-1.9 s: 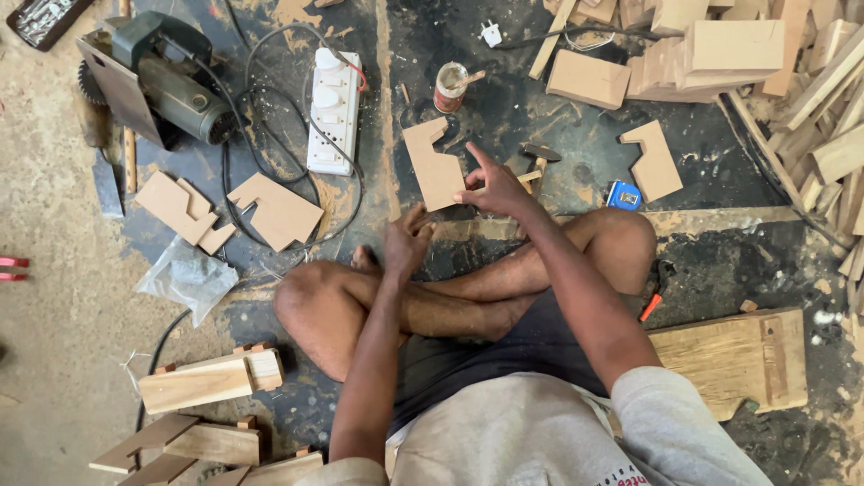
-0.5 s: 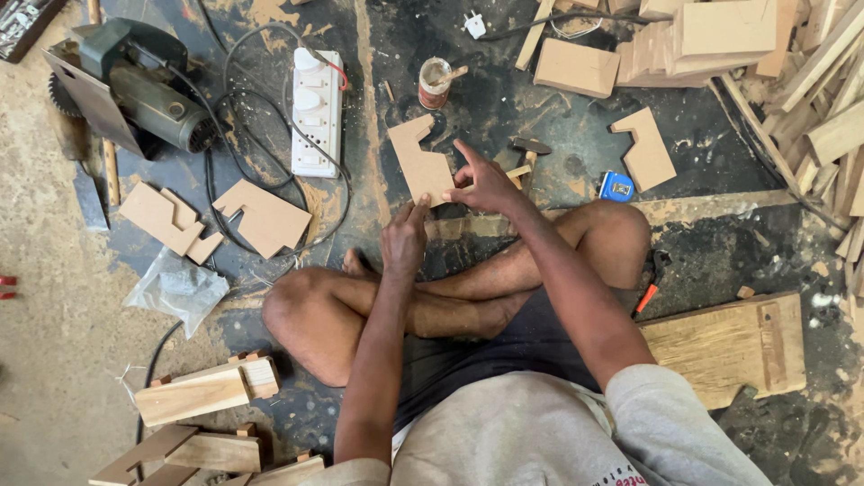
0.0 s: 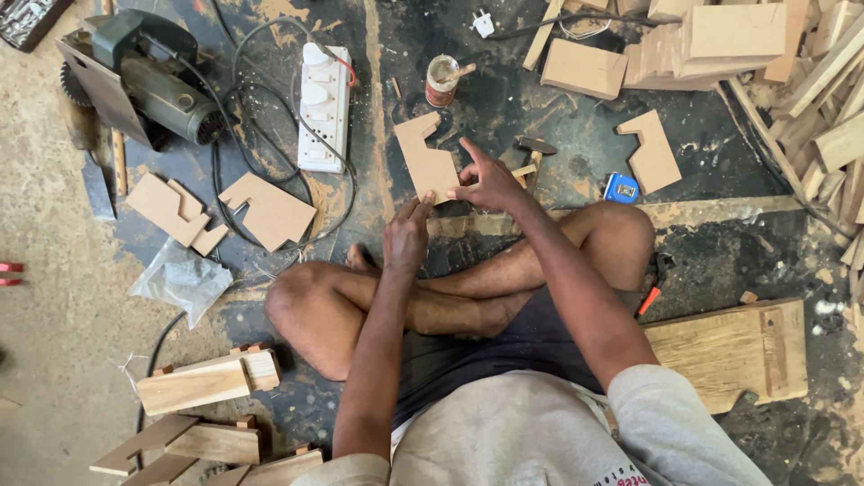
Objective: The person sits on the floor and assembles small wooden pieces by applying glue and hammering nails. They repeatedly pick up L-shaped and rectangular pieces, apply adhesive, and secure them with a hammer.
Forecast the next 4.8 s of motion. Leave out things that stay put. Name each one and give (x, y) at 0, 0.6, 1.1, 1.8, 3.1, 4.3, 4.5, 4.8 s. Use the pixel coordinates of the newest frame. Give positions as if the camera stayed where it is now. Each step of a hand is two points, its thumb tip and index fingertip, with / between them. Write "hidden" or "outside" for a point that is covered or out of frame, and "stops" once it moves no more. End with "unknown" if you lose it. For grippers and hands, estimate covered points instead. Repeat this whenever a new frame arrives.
notched L-shaped wooden assembly: (427, 162) (426, 162) (427, 162) (431, 160) (448, 156) (425, 162) stops
left hand: (423, 213)/(431, 193) (423, 209)/(430, 194) (414, 216)/(411, 188) (407, 219)/(402, 223) (229, 245)/(225, 243) (415, 207)/(418, 200) (416, 209)/(420, 204) (416, 210)/(418, 208)
right hand: (448, 196)/(465, 133) (449, 195)/(465, 134) (449, 194)/(464, 135) (456, 192)/(470, 134) (472, 188)/(485, 130) (450, 197)/(465, 138) (446, 198)/(461, 138) (444, 201)/(460, 142)

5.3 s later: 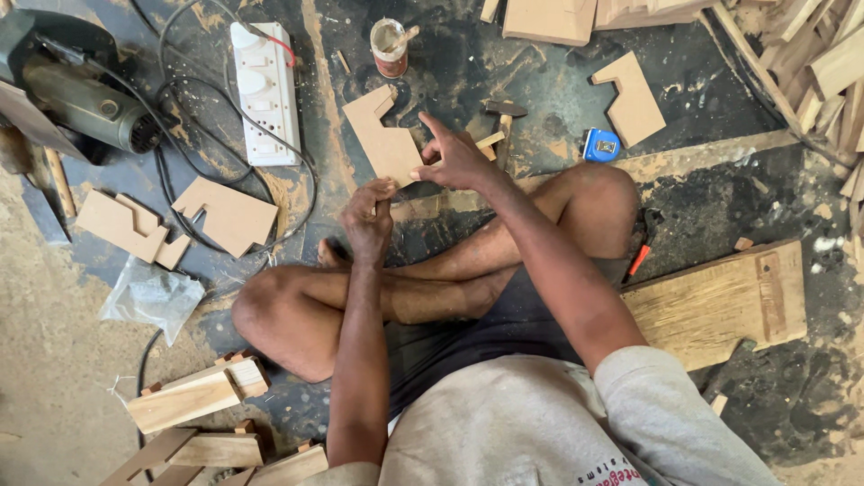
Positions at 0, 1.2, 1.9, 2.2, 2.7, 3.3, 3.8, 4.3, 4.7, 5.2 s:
hammer with wooden handle: (504, 131) (504, 131) (504, 131) (504, 131) (504, 131) (504, 131) (524, 119) (437, 189) (425, 194) (420, 195)
notched L-shaped wooden assembly: (382, 142) (381, 142) (381, 142) (382, 141) (384, 139) (387, 141) (390, 140) (394, 135) stops
left hand: (387, 189)/(389, 190) (386, 188)/(391, 189) (388, 190)/(391, 190) (393, 188)/(396, 183) (396, 187)/(396, 183) (398, 185)/(392, 180) (400, 185)/(394, 178) (406, 184)/(396, 172) stops
right hand: (415, 178)/(426, 110) (414, 178)/(423, 111) (414, 178)/(424, 112) (414, 178)/(424, 111) (416, 177)/(426, 111) (507, 161)/(554, 111) (511, 142)/(529, 132) (471, 209)/(477, 163) (467, 213)/(459, 176) (468, 207)/(463, 172)

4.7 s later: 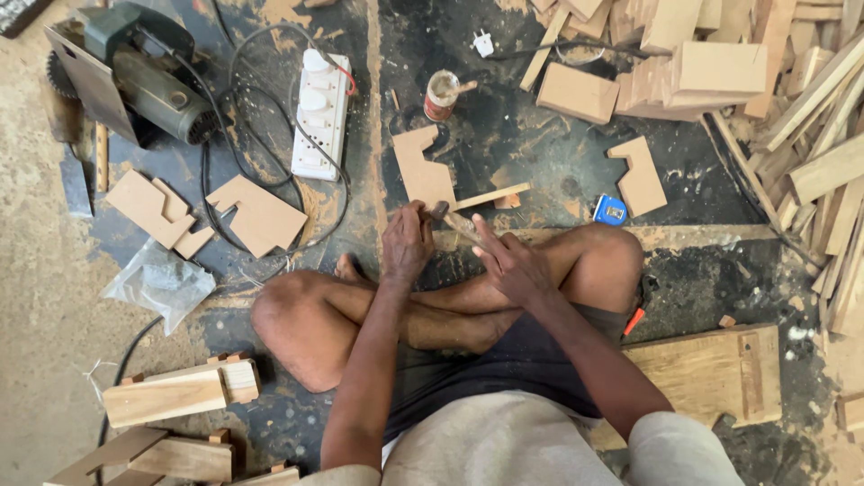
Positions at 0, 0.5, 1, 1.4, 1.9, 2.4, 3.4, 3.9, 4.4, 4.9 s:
hammer with wooden handle: (460, 224) (462, 222) (460, 224) (459, 224) (462, 223) (464, 172) (452, 164) stops
right hand: (478, 254)/(478, 218) (482, 247)/(484, 214) (483, 247)/(484, 213) (483, 246)/(484, 214) (482, 251)/(481, 216) (448, 217)/(487, 167) (440, 205)/(463, 168) (439, 204)/(464, 167) (437, 205)/(460, 168) (439, 200)/(455, 165)

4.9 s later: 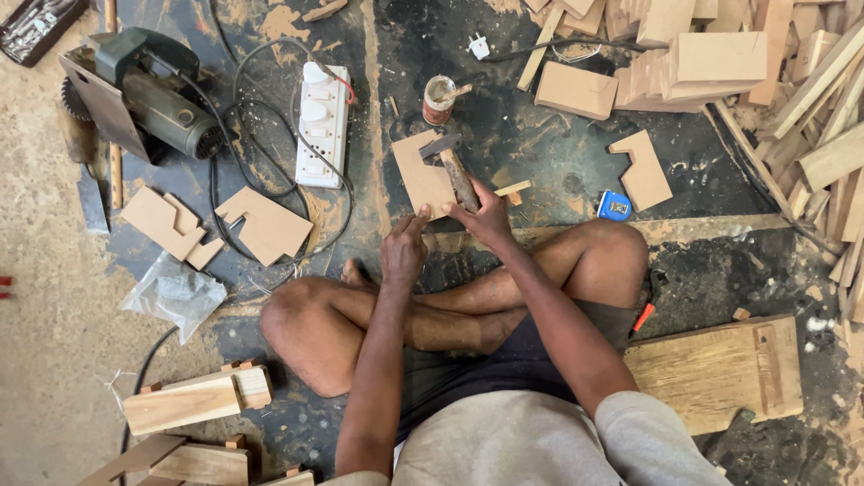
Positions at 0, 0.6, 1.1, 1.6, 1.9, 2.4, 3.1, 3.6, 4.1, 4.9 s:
hammer with wooden handle: (452, 167) (454, 166) (451, 168) (450, 170) (452, 175) (456, 170) (477, 199) (476, 220) (482, 233) (465, 224)
left hand: (415, 227)/(425, 208) (416, 224)/(424, 208) (417, 228)/(423, 207) (410, 195)/(374, 175) (429, 203)/(422, 187) (431, 202)/(425, 193) stops
right hand: (442, 204)/(458, 168) (443, 205)/(457, 170) (442, 205)/(457, 170) (441, 206)/(457, 170) (444, 207)/(460, 172) (447, 206)/(462, 174) (485, 226)/(495, 192) (489, 248)/(497, 212) (495, 253)/(505, 221) (485, 255)/(486, 222)

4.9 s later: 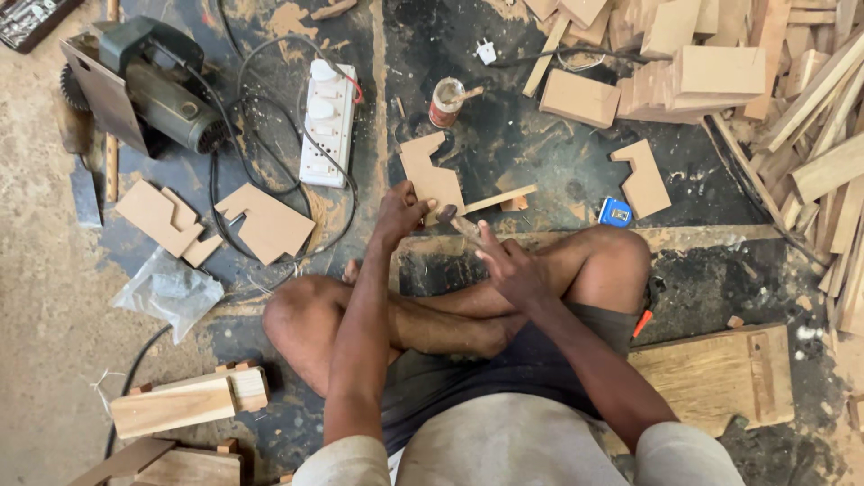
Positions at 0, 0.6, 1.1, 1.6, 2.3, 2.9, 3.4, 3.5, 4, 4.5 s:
hammer with wooden handle: (464, 228) (487, 224) (467, 187) (459, 188) (464, 180) (477, 170) (482, 165) (484, 164) (490, 169) (479, 179)
notched L-shaped wooden assembly: (431, 180) (429, 179) (427, 183) (428, 183) (428, 182) (435, 174) (445, 171) (447, 172) (451, 177) (441, 184)
left hand: (434, 203)/(425, 198) (434, 201)/(426, 197) (429, 202)/(422, 196) (430, 205)/(423, 199) (436, 199)/(425, 194) (274, 240)/(259, 229) (232, 262)/(216, 256) (227, 255)/(211, 252) (224, 264)/(219, 264) (209, 273)/(203, 272)
right hand: (484, 259)/(486, 226) (495, 252)/(506, 220) (460, 219)/(484, 193) (457, 216)/(475, 194) (460, 204)/(476, 192) (469, 194)/(483, 183) (477, 192)/(492, 181) (479, 192)/(494, 181) (485, 196)/(499, 184) (474, 203)/(490, 188)

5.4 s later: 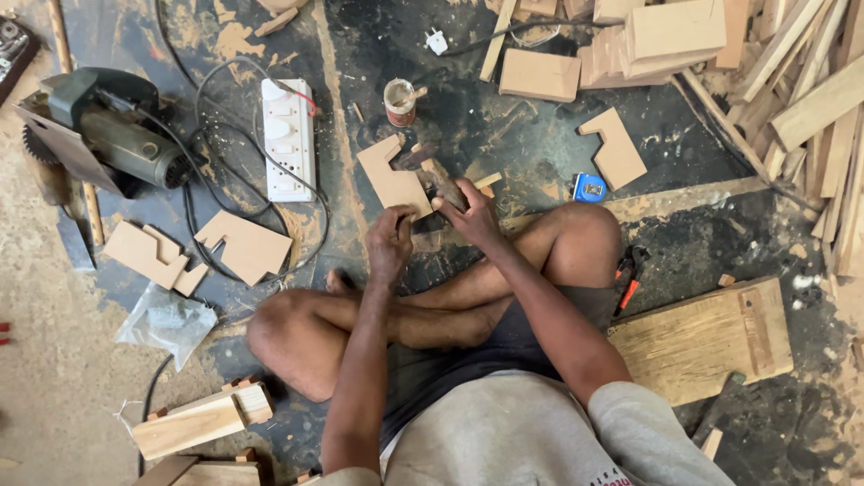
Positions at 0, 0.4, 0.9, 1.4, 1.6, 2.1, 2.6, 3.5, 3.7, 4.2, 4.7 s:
hammer with wooden handle: (436, 175) (493, 182) (535, 209) (523, 210) (519, 209) (513, 207) (486, 220) (465, 227) (458, 220) (453, 226) (460, 219)
left hand: (405, 217)/(409, 209) (407, 222)/(409, 223) (406, 227)/(405, 229) (399, 226)/(404, 230) (397, 227)/(403, 229) (396, 225)/(400, 228) (408, 223)/(410, 220) (422, 220)/(416, 214) stops
right hand: (434, 201)/(446, 186) (481, 214)/(487, 202) (519, 239)/(522, 230) (510, 237)/(511, 230) (510, 237)/(510, 228) (507, 237)/(508, 221) (489, 251)/(504, 221) (476, 253)/(472, 221) (476, 251)/(470, 219) (475, 253)/(465, 223) (477, 249)/(474, 215)

